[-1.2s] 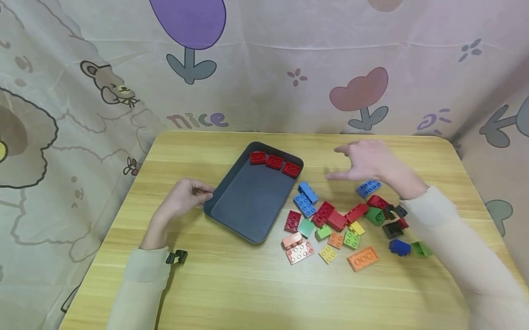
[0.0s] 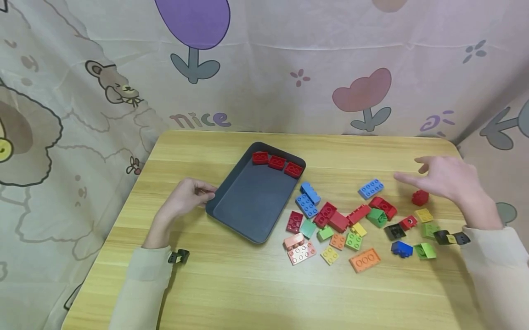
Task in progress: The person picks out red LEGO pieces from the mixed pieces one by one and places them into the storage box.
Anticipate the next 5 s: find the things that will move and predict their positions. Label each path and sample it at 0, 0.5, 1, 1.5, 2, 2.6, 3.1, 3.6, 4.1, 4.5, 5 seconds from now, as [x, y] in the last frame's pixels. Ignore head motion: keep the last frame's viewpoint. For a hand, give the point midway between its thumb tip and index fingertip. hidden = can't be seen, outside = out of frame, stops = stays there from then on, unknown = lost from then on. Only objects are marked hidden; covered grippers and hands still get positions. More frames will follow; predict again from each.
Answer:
small red sloped brick: [421, 197] [421, 197] [421, 197] [420, 194] [418, 192] [416, 190] [410, 182] [401, 174] [387, 171] [375, 167] [357, 161]
right hand: [405, 168] [421, 185] [421, 196] [419, 204] [419, 204] [419, 202] [409, 194] [401, 185] [386, 179] [374, 176] [356, 170]

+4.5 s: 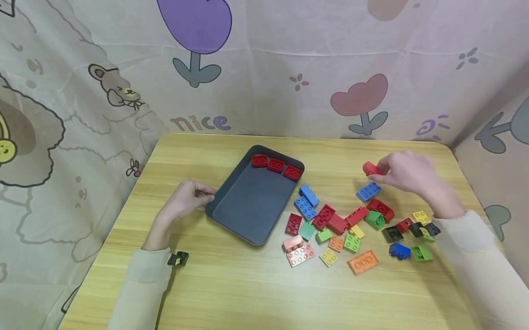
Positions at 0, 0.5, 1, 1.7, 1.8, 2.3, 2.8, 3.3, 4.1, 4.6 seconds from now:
small red sloped brick: [372, 170] [355, 164] [341, 161] [323, 158] [319, 158] [308, 158] [295, 164] [283, 167] [266, 170] [259, 169]
right hand: [371, 179] [353, 173] [340, 169] [323, 166] [319, 166] [307, 166] [293, 171] [281, 173] [266, 175] [258, 174]

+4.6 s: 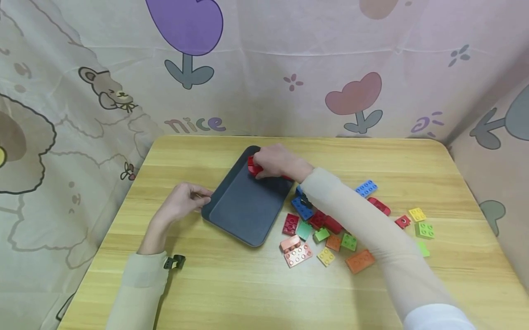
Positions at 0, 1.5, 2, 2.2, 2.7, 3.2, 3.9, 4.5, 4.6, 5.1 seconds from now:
right hand: [254, 175] [245, 173] [244, 172] [243, 172] [244, 174] [247, 175] [268, 180] [296, 186] [299, 185] [319, 189]

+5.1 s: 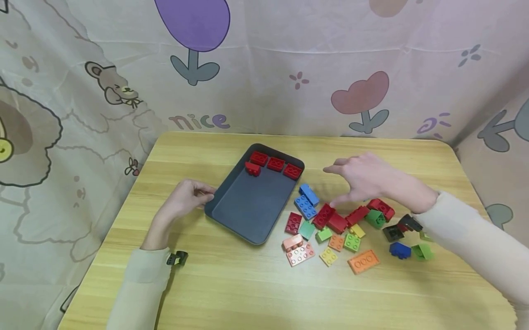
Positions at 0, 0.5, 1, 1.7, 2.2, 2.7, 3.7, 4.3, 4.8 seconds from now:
long red brick: [356, 215] [356, 215] [356, 215] [355, 216] [355, 216] [354, 215] [349, 197] [330, 186] [315, 175]
right hand: [323, 189] [335, 205] [346, 223] [350, 222] [350, 222] [351, 221] [349, 201] [328, 190] [313, 179]

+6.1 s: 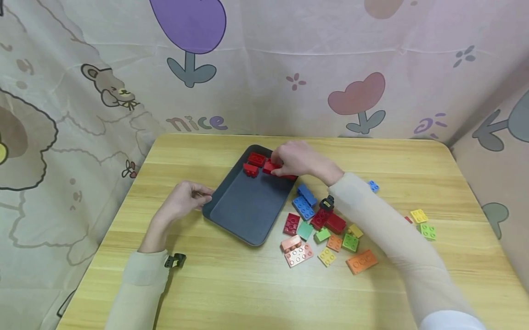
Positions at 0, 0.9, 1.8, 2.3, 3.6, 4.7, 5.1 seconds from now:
right hand: [268, 171] [261, 175] [261, 177] [258, 171] [290, 181] [334, 217] [334, 226]

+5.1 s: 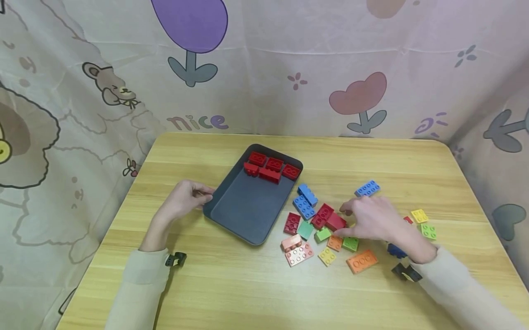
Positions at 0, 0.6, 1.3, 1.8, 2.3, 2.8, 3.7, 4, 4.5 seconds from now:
red rectangular brick: [336, 222] [337, 221] [338, 220] [340, 220] [342, 216] [339, 206] [322, 189] [313, 184] [300, 178]
right hand: [335, 225] [333, 226] [335, 227] [337, 224] [339, 220] [336, 210] [320, 192] [312, 185] [297, 180]

